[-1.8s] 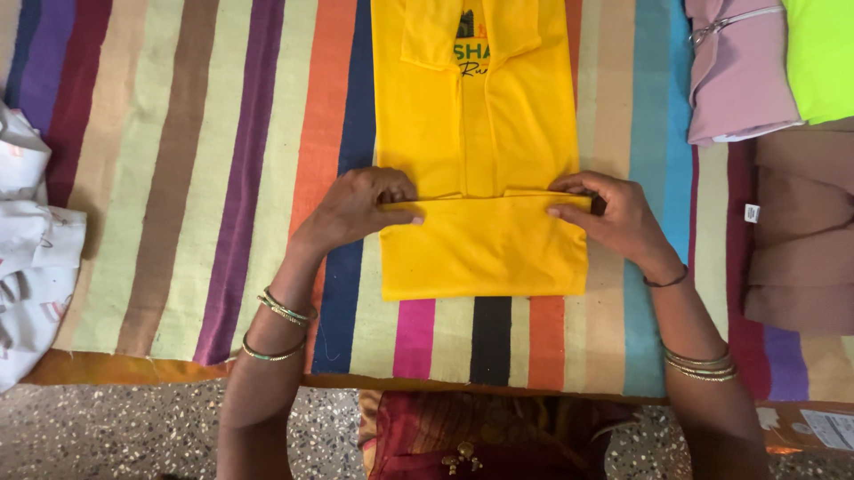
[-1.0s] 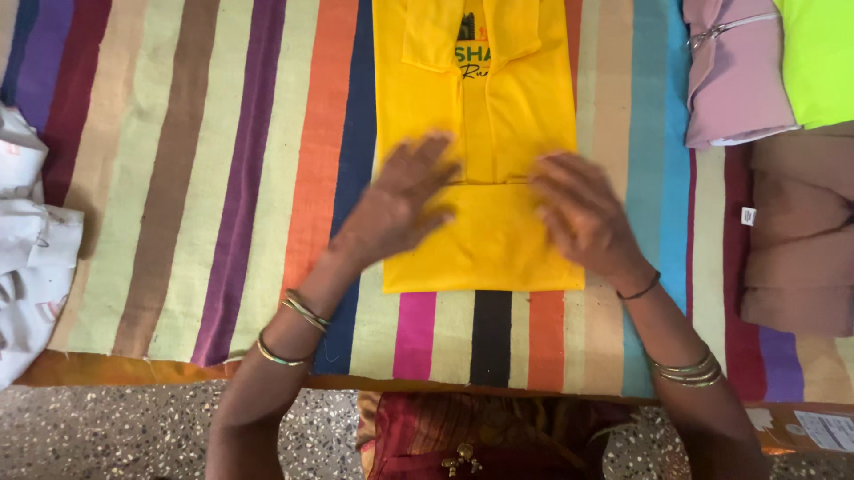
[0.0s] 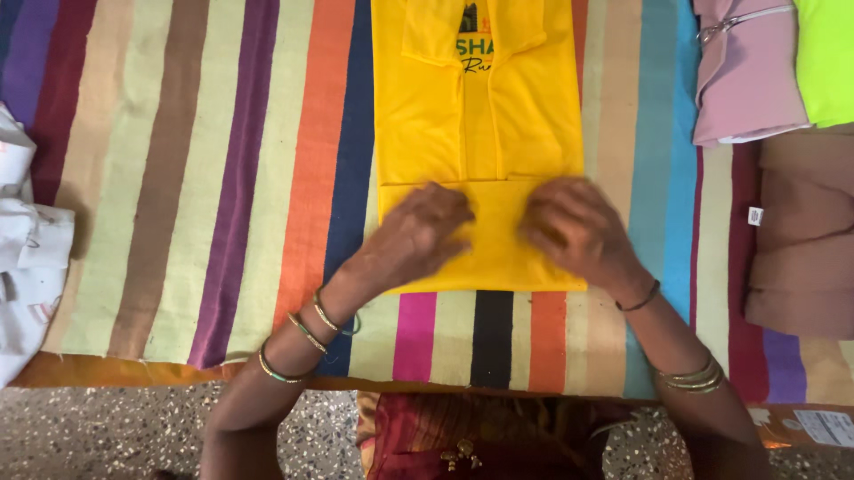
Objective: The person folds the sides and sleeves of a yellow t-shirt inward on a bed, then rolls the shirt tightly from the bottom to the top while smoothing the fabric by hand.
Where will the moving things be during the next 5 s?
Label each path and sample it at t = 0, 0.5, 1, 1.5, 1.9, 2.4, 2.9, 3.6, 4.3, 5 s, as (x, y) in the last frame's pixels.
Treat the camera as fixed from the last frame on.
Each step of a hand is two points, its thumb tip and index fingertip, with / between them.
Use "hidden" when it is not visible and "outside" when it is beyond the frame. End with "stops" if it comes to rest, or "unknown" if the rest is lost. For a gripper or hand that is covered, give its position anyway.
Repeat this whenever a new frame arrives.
left hand: (466, 249)/(469, 219) (428, 221)/(424, 192) (431, 206)/(435, 176) (428, 232)/(431, 215) (435, 231)/(445, 193) (438, 238)/(445, 210) (440, 238)/(446, 215) (449, 226)/(448, 215) (431, 193)/(428, 189) (421, 231)/(411, 216)
right hand: (523, 234)/(538, 213) (548, 211)/(558, 183) (552, 212)/(547, 188) (548, 244)/(539, 222) (549, 221)/(542, 195) (529, 227)/(531, 207) (534, 223)/(530, 210) (520, 230)/(517, 220) (568, 207)/(537, 191) (555, 225)/(556, 214)

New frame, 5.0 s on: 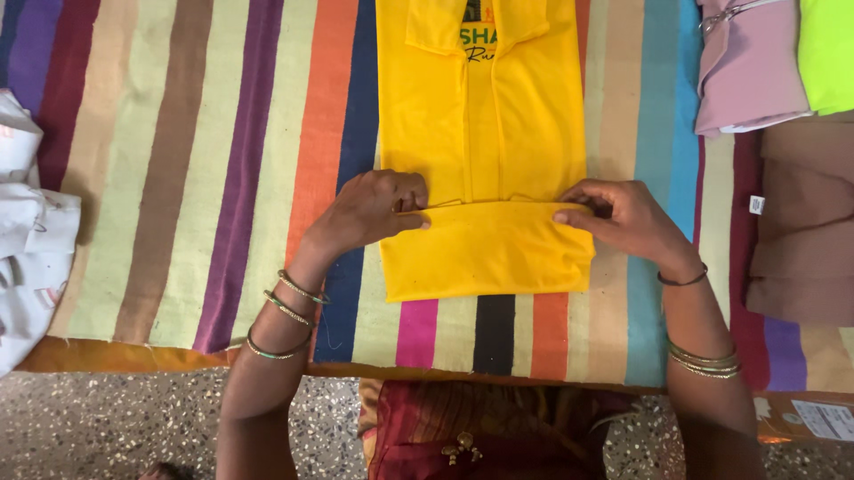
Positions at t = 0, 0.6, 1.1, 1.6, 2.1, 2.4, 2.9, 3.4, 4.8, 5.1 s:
left hand: (426, 223)/(416, 208) (425, 220)/(417, 209) (435, 206)/(429, 194) (446, 212)/(447, 197) (477, 295)/(469, 265) (476, 306)/(469, 264) (452, 252)/(459, 228) (415, 241)/(416, 224) (498, 255)/(500, 190) (487, 244)/(478, 177)
right hand: (561, 219)/(562, 207) (571, 199)/(571, 170) (552, 213)/(551, 192) (550, 204)/(547, 190) (523, 320)/(521, 269) (524, 288)/(521, 272) (537, 245)/(531, 222) (560, 220)/(553, 198) (529, 228)/(540, 206) (522, 236)/(530, 223)

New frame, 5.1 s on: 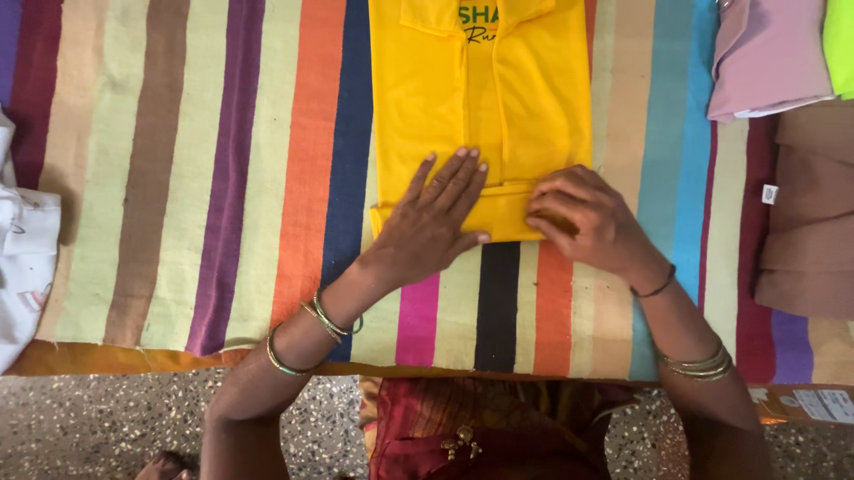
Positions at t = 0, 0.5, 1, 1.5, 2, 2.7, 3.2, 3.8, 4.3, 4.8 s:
yellow t-shirt: (482, 124) (484, 123) (481, 122) (484, 124) (479, 119) (486, 103) (483, 93) (485, 90) (485, 91) (486, 98)
left hand: (489, 237)/(479, 167) (431, 173)/(434, 126) (472, 239)/(499, 212) (464, 232)/(488, 216) (439, 233)/(464, 206) (412, 177)/(408, 156) (402, 152)/(387, 127) (398, 169)/(391, 146) (394, 161)/(385, 167) (393, 180)/(382, 173)
right hand: (525, 228)/(534, 215) (562, 211)/(575, 201) (552, 217)/(570, 194) (552, 234)/(531, 211) (571, 209)/(552, 191) (574, 180)/(574, 164) (583, 160)/(588, 140) (587, 153)/(585, 143) (592, 162)/(589, 169) (586, 170)/(586, 175)

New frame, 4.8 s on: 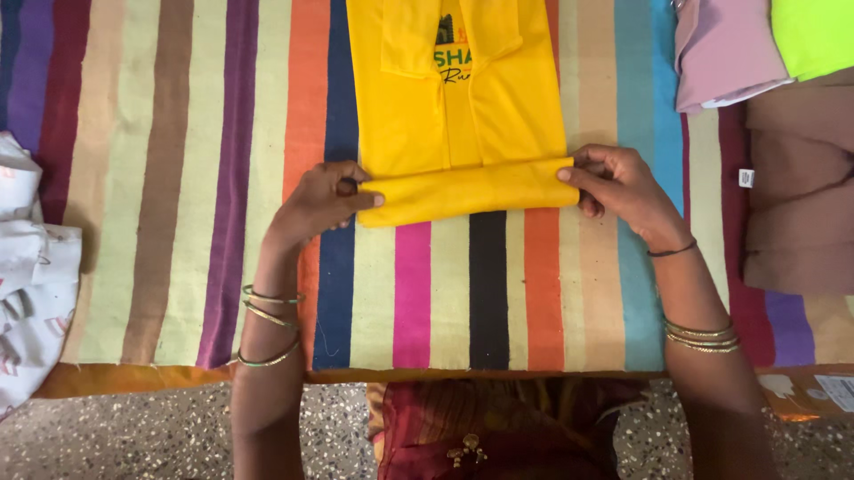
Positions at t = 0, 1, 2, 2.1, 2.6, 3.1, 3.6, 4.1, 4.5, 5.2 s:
yellow t-shirt: (460, 115) (457, 119) (457, 119) (458, 119) (455, 104) (458, 109) (459, 110) (457, 108) (455, 113) (454, 97)
left hand: (381, 197)/(371, 191) (483, 251)/(490, 188) (428, 221)/(461, 186) (418, 216)/(453, 183) (381, 188)/(388, 163) (383, 183)/(383, 171) (383, 179)/(365, 142) (459, 230)/(473, 173) (439, 217)/(463, 172) (383, 179)/(392, 150)
right hand: (562, 173)/(564, 178) (496, 228)/(503, 160) (503, 224)/(494, 169) (514, 217)/(496, 170) (546, 184)/(538, 154) (548, 172)/(544, 153) (542, 168)/(555, 143) (527, 180)/(560, 118) (493, 212)/(491, 154) (552, 170)/(542, 136)

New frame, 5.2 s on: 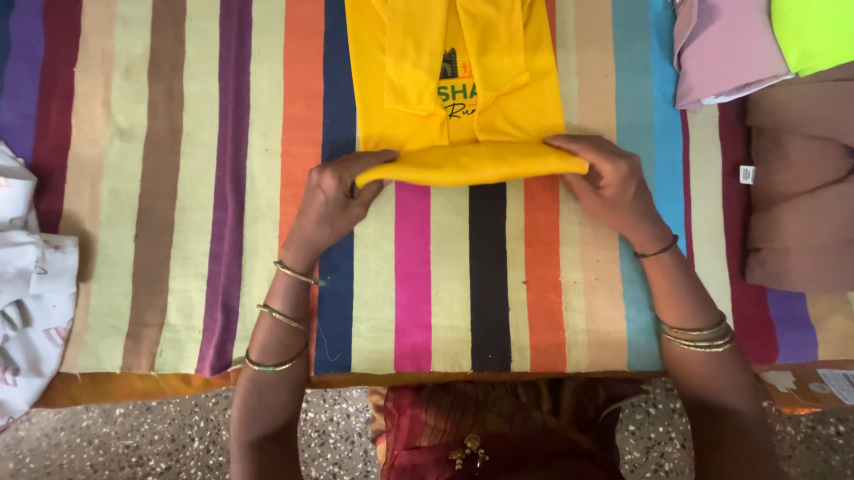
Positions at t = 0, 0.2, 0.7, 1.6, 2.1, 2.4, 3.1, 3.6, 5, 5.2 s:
yellow t-shirt: (458, 99) (457, 98) (459, 110) (459, 108) (459, 110) (458, 110) (455, 113) (456, 113) (457, 143) (458, 152)
left hand: (386, 185)/(395, 155) (388, 173)/(386, 148) (392, 175)/(386, 155) (470, 235)/(478, 169) (468, 238)/(478, 173) (465, 234)/(458, 163) (467, 236)/(455, 161) (409, 203)/(434, 161) (402, 210)/(411, 181) (407, 217)/(414, 193)
right hand: (560, 172)/(550, 137) (559, 160)/(559, 138) (559, 157)/(556, 148) (556, 163)/(577, 118) (500, 221)/(503, 156) (486, 232)/(484, 164) (487, 227)/(486, 160) (527, 199)/(507, 159) (559, 179)/(552, 163) (557, 178)/(551, 166)

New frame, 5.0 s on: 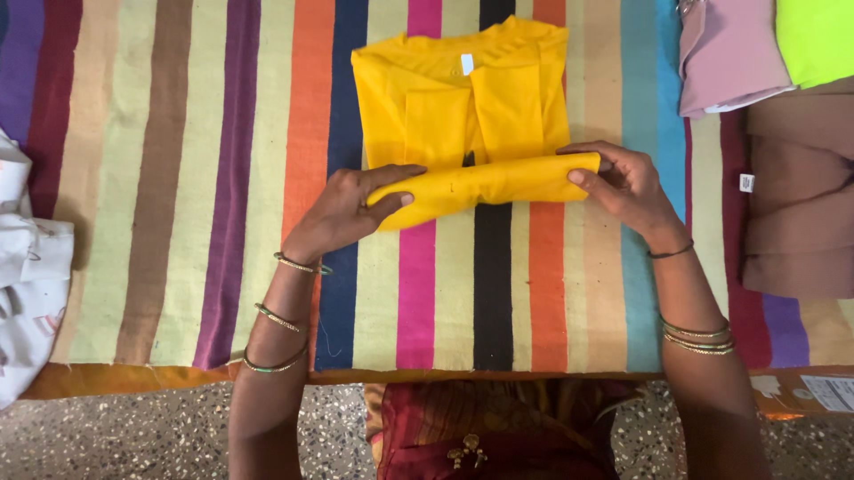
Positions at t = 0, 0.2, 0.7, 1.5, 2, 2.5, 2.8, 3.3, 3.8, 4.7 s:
yellow t-shirt: (467, 133) (467, 142) (460, 138) (467, 139) (465, 145) (466, 151) (460, 147) (461, 154) (455, 151) (462, 143)
left hand: (407, 201)/(418, 171) (412, 208)/(419, 184) (434, 196)/(435, 157) (468, 235)/(480, 175) (470, 233)/(478, 177) (464, 242)/(474, 182) (438, 220)/(429, 159) (397, 182)/(379, 129) (441, 245)/(448, 187) (396, 223)/(417, 186)
right hand: (570, 175)/(564, 157) (568, 174)/(562, 160) (558, 168)/(560, 151) (497, 222)/(507, 153) (565, 161)/(583, 117) (491, 226)/(493, 161) (491, 226)/(493, 161) (491, 227)/(497, 162) (499, 234)/(489, 171) (543, 200)/(530, 163)

